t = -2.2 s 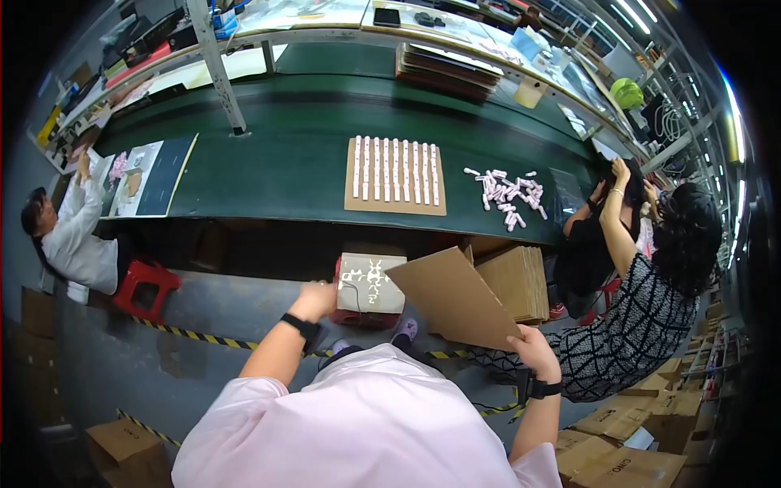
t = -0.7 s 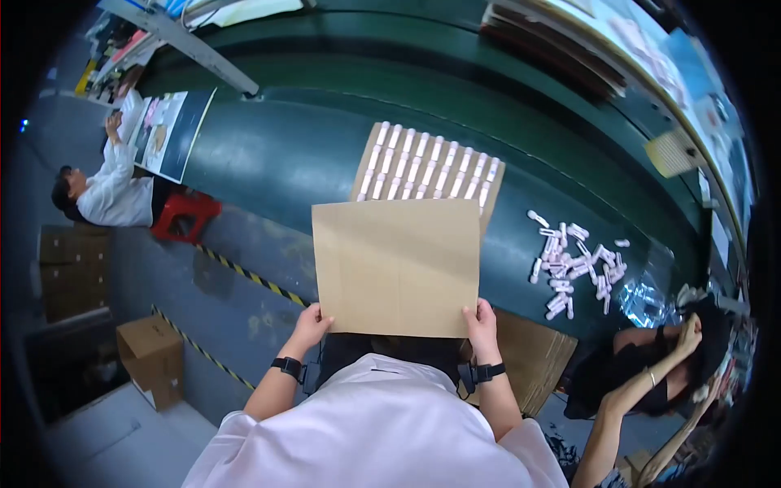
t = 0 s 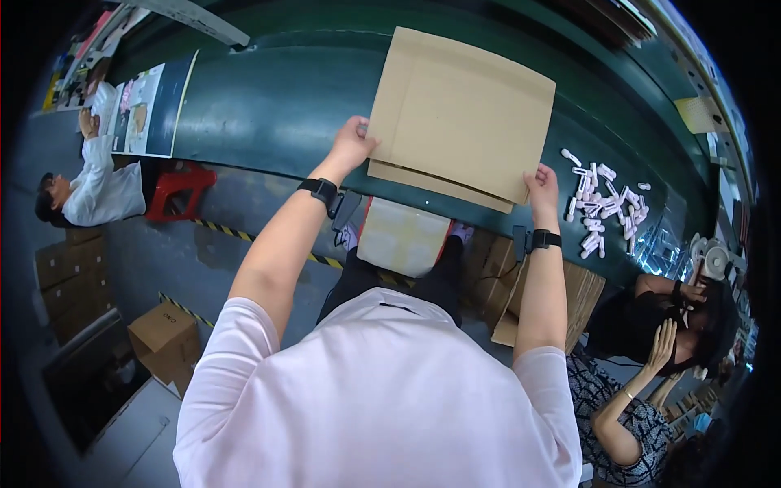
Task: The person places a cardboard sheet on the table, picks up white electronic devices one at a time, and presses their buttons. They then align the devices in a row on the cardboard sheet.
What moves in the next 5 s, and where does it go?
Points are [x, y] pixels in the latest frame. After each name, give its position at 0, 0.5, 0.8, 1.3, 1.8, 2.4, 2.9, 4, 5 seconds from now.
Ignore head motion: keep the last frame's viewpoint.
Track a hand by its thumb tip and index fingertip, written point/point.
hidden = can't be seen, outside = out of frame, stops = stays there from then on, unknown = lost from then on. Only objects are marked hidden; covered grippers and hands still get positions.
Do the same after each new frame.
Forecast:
brown cardboard sheet: [461, 115] [455, 130] stops
left hand: [377, 144]/[370, 129] [373, 164]/[365, 151] [372, 163]/[366, 149] [332, 159]/[326, 152] [301, 171]/[267, 143] [305, 176]/[268, 149] unknown
right hand: [524, 174]/[533, 166] [508, 187]/[517, 177] [507, 189]/[517, 180] [498, 177]/[508, 171] [505, 176]/[507, 171] stops

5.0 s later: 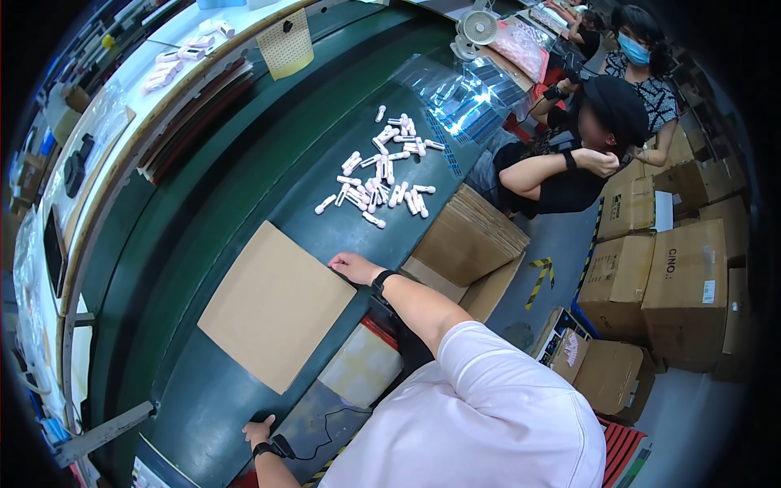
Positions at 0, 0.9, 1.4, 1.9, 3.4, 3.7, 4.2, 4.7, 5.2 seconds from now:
left hand: [275, 417]/[239, 427] [273, 419]/[246, 427] [273, 419]/[246, 427] [274, 416]/[240, 425] [299, 431]/[286, 421] [283, 408]/[265, 405] [285, 416]/[267, 413] [309, 412]/[286, 418] [333, 399]/[317, 404]

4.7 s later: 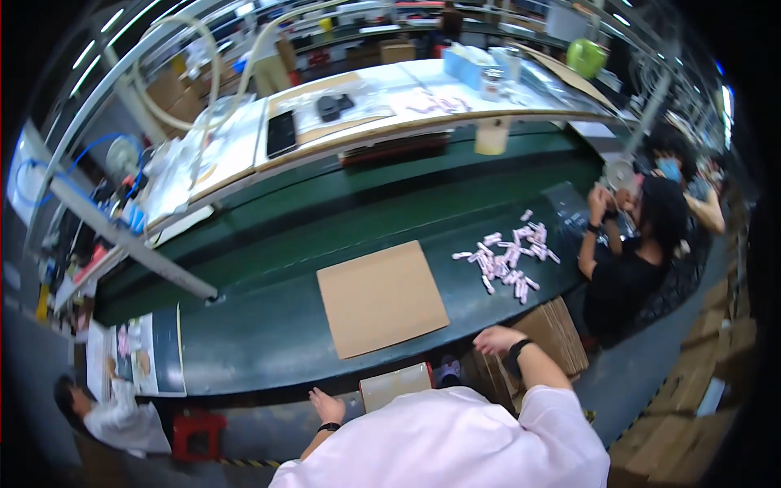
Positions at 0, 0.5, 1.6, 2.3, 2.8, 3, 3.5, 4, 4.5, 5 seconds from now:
left hand: [336, 398]/[312, 389] [359, 406]/[341, 402] [337, 377]/[331, 374] [326, 382]/[322, 377] [327, 398]/[317, 386] [341, 404]/[328, 386] [362, 377]/[356, 363] stops
right hand: [479, 344]/[476, 346] [437, 367]/[436, 358] [379, 326]/[371, 319] [440, 369]/[443, 356] [432, 368]/[433, 355] [433, 368]/[434, 354] [443, 367]/[442, 353] [434, 373]/[431, 356] [437, 370]/[434, 355] unknown

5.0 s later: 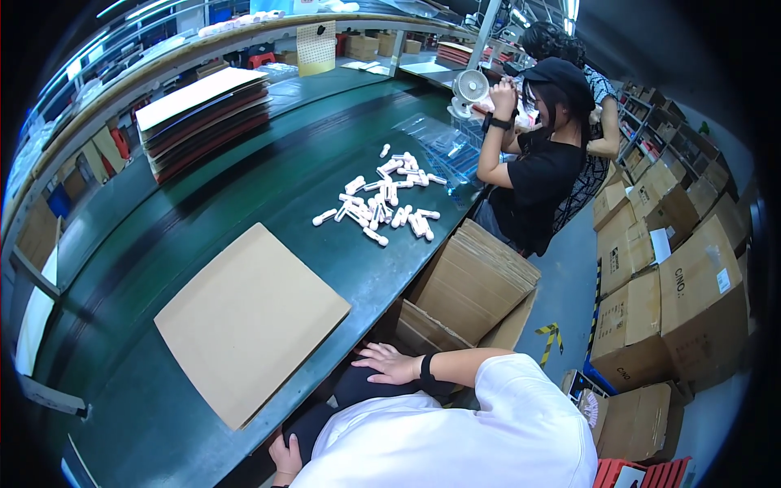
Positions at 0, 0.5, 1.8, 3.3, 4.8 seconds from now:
left hand: [292, 437]/[279, 425] [290, 437]/[280, 430] [283, 447]/[273, 440] stops

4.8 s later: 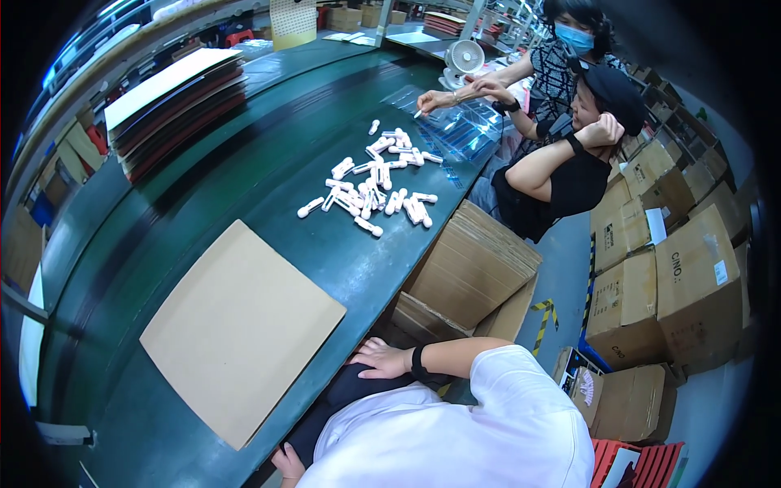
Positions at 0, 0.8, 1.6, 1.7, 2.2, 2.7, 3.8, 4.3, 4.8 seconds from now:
small white electronic device: [369, 227] [369, 227] [369, 227] [369, 227] [341, 265] [265, 401] [262, 401] [263, 397] [262, 394]
left hand: [286, 445]/[274, 437] [291, 442]/[279, 432] [281, 456]/[270, 446] [284, 458]/[272, 448] [297, 474]/[283, 455] [272, 415]/[248, 400] [277, 412]/[259, 404] [272, 403]/[257, 397] [271, 399]/[253, 394]
right hand: [362, 377]/[349, 363] [377, 337]/[376, 335] [393, 240]/[396, 234] [392, 233]/[396, 224] [358, 265]/[353, 256] [286, 385]/[270, 375] [287, 390]/[272, 383] [277, 388]/[262, 374] [269, 390]/[259, 375]

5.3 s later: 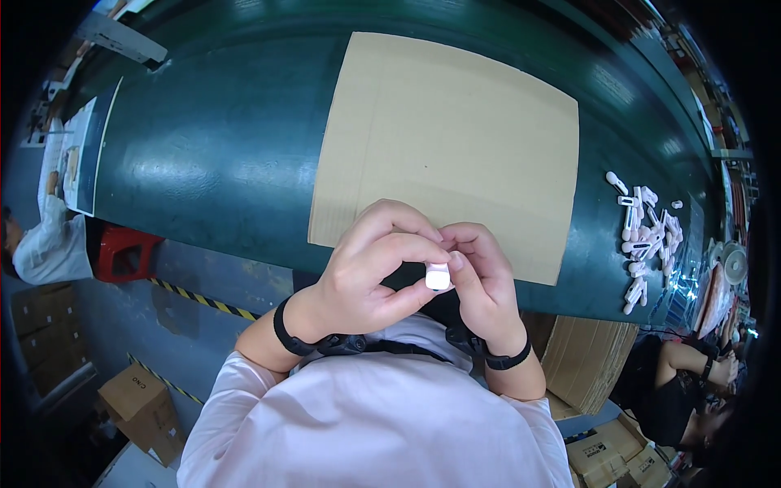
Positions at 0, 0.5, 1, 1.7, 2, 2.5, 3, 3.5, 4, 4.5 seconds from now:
small white electronic device: [438, 276] [458, 293] [537, 224] [375, 66] [373, 57] [377, 51] stops
left hand: [439, 280]/[445, 257] [427, 295]/[441, 270] [352, 112]/[349, 93] [360, 123]/[366, 92] [364, 128]/[373, 94] [364, 129]/[370, 97] [365, 128]/[371, 95] [366, 126]/[368, 71] [360, 108]/[350, 50] [325, 100]/[321, 54]
right hand: [447, 256]/[436, 236] [473, 273]/[469, 260] [551, 232]/[567, 201] [400, 48]/[404, 42] [391, 40]/[397, 39] [391, 34]/[397, 34] [390, 36]/[397, 36] [395, 30]/[402, 30] [451, 12]/[454, 16] [587, 236]/[587, 233]

